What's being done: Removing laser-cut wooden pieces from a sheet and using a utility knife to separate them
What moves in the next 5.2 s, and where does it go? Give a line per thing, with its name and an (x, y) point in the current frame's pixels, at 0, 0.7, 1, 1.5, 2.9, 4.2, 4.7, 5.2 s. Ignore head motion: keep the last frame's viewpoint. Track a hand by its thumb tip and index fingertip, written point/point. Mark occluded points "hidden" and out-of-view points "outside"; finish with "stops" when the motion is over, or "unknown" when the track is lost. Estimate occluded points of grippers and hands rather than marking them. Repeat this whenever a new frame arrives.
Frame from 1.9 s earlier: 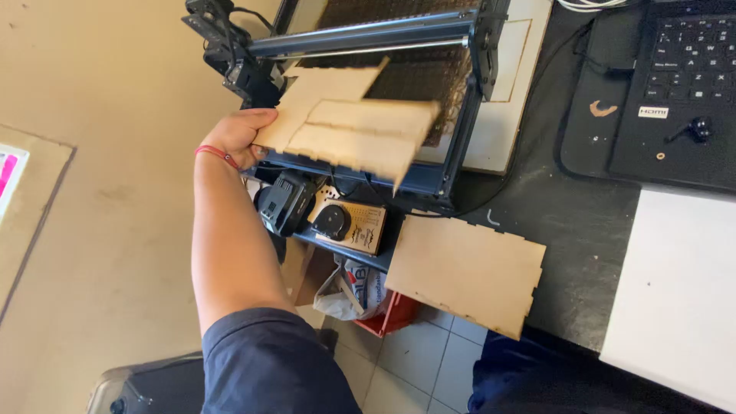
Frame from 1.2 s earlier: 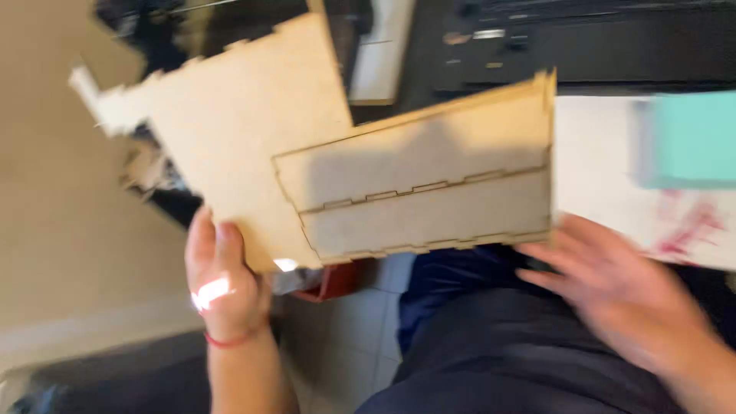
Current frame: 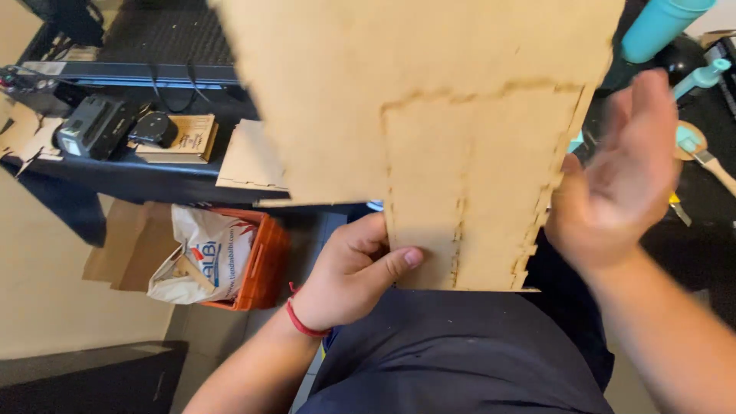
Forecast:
laser-cut wooden sheet: (420, 115) (397, 158) (357, 183) (427, 176) (460, 199) (449, 190) stops
yellow utility knife: (675, 205) (675, 205) (675, 205) (649, 166) (488, 302) (657, 303) (568, 273) (568, 270)
left hand: (417, 258)/(430, 234) (411, 266)/(400, 275) (369, 266)/(377, 233) (447, 244)/(417, 263) (480, 263)/(462, 296) (478, 255)/(430, 294) (478, 259)/(428, 296) (479, 262)/(431, 303)
right hand: (547, 182)/(597, 143) (471, 257)/(457, 251) (554, 194)/(531, 177) (664, 195)/(670, 188) (529, 240)/(529, 249) (583, 259)/(579, 234) (514, 218)/(515, 204) (513, 216)/(514, 204)

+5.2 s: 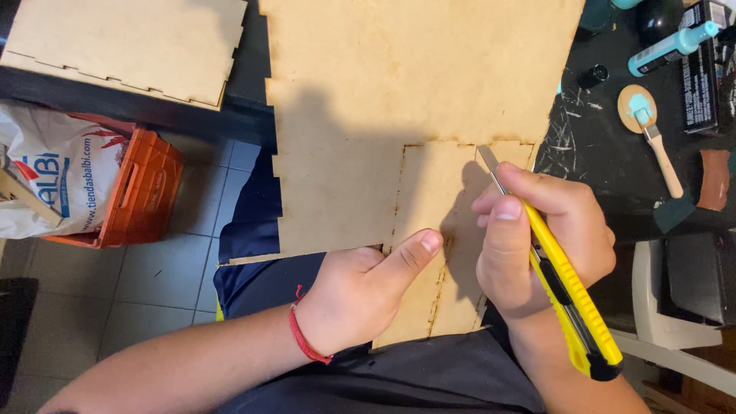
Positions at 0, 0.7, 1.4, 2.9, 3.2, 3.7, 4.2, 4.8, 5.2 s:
laser-cut wooden sheet: (416, 140) (419, 149) (425, 164) (430, 153) (435, 156) (448, 154) (451, 154) (448, 145) (365, 130)
yellow utility knife: (557, 270) (550, 279) (532, 297) (567, 289) (566, 290) (571, 290) (576, 295) (575, 300) (596, 296)
left hand: (435, 237)/(368, 288) (434, 248)/(370, 294) (437, 256)/(376, 306) (445, 254)/(433, 263) (446, 260)/(425, 286) (455, 262)/(442, 281) (455, 264)/(385, 303) (453, 246)/(464, 237) (388, 237)/(396, 225)
right hand: (514, 196)/(510, 172) (508, 205)/(503, 183) (500, 231)/(499, 207) (494, 269)/(496, 217) (497, 273)/(497, 220) (506, 281)/(497, 214) (508, 281)/(510, 217) (500, 263)/(507, 229) (577, 267)/(562, 216)

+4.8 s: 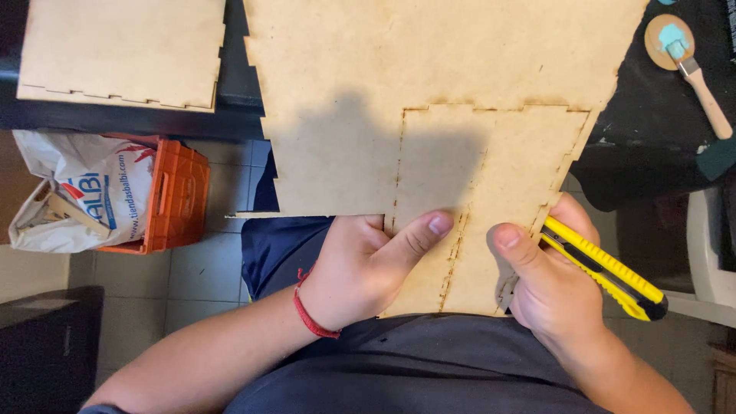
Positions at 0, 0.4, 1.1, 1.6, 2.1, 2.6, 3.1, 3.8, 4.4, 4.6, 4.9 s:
laser-cut wooden sheet: (435, 113) (347, 109) (331, 104) (332, 77) (340, 59) (344, 68) stops
yellow utility knife: (589, 262) (611, 255) (542, 168) (508, 96) (468, 69) (459, 63) (448, 70) (451, 80) (456, 86) (457, 93) (464, 95)
left hand: (444, 218)/(461, 207) (382, 216)/(393, 202) (363, 150)/(333, 180) (369, 155)/(347, 183) (378, 66)/outside (382, 78)/outside (383, 79)/outside stops
right hand: (504, 230)/(513, 193) (584, 227)/(570, 173) (497, 133)/(495, 119) (468, 74)/(454, 75) (428, 46)/(422, 46) (421, 43)/(417, 43) (413, 49)/(410, 47) (422, 59)/(417, 54) (425, 68)/(422, 63) (428, 74)/(424, 72) (433, 76)/(430, 79)

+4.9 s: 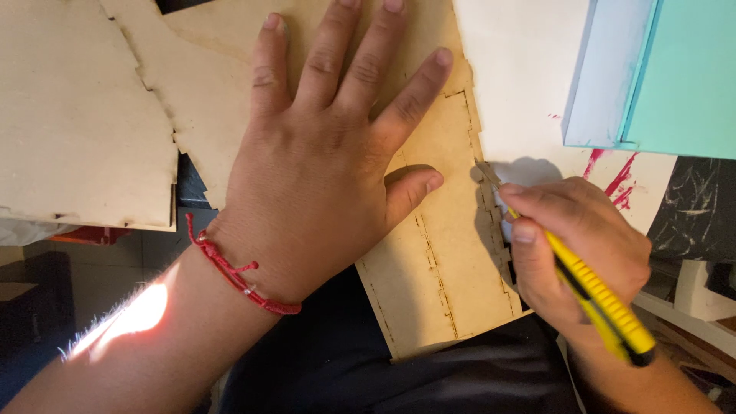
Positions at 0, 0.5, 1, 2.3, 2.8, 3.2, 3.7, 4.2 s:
yellow utility knife: (573, 270) (591, 265) (586, 266) (565, 271) (558, 275) (558, 281) (580, 304) (577, 303)
right hand: (525, 215)/(512, 200) (542, 210)/(520, 190) (537, 211)/(519, 187) (524, 221)/(510, 200) (522, 228)/(509, 202) (516, 236)/(505, 213) (543, 258)/(527, 235) (528, 254)/(514, 226)

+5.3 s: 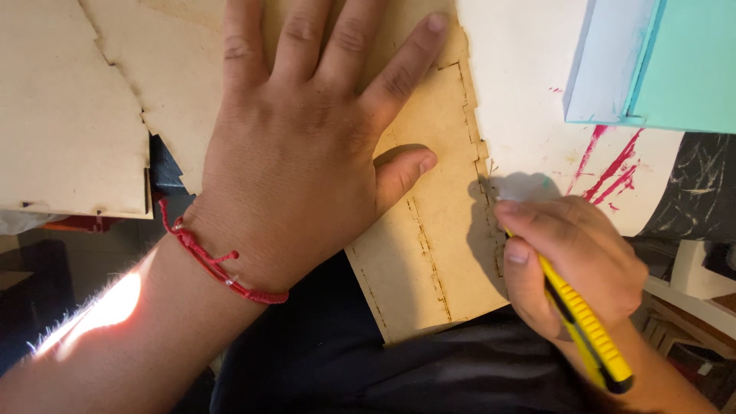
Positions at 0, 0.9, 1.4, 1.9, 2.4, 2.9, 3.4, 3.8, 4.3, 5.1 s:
yellow utility knife: (561, 293) (576, 312) (570, 304) (570, 308) (562, 314) (566, 328) (556, 332) (560, 344) (576, 351) (575, 356)
right hand: (519, 242)/(507, 213) (534, 269)/(522, 241) (533, 260)/(518, 231) (528, 263)/(518, 231) (523, 272)/(514, 241) (526, 286)/(515, 256) (519, 283)/(510, 255) (524, 297)/(518, 273) (537, 309)/(529, 280) (538, 319)/(531, 289)

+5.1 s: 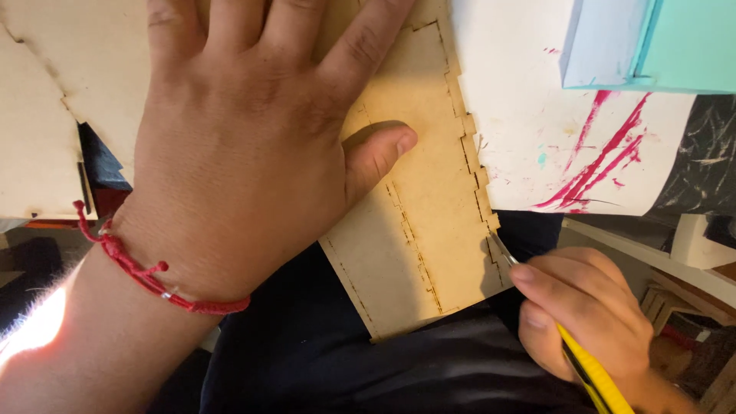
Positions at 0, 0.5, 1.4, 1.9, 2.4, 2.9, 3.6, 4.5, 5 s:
laser-cut wooden sheet: (350, 122) (361, 126) (364, 127) (363, 125) (364, 124) (365, 124) (365, 123) stops
yellow utility knife: (572, 347) (584, 367) (584, 375) (578, 376) (578, 382) (574, 372) (572, 386) (570, 370) outside
left hand: (409, 145)/outside (409, 147)/(384, 5) stops
right hand: (532, 309)/(525, 276) (542, 329)/(532, 299) (542, 333)/(530, 306) (532, 325)/(521, 301) (533, 331)/(524, 311) (525, 324)/(513, 301) (532, 344)/(528, 323) (528, 325)/(519, 310) (544, 357)/(540, 344)

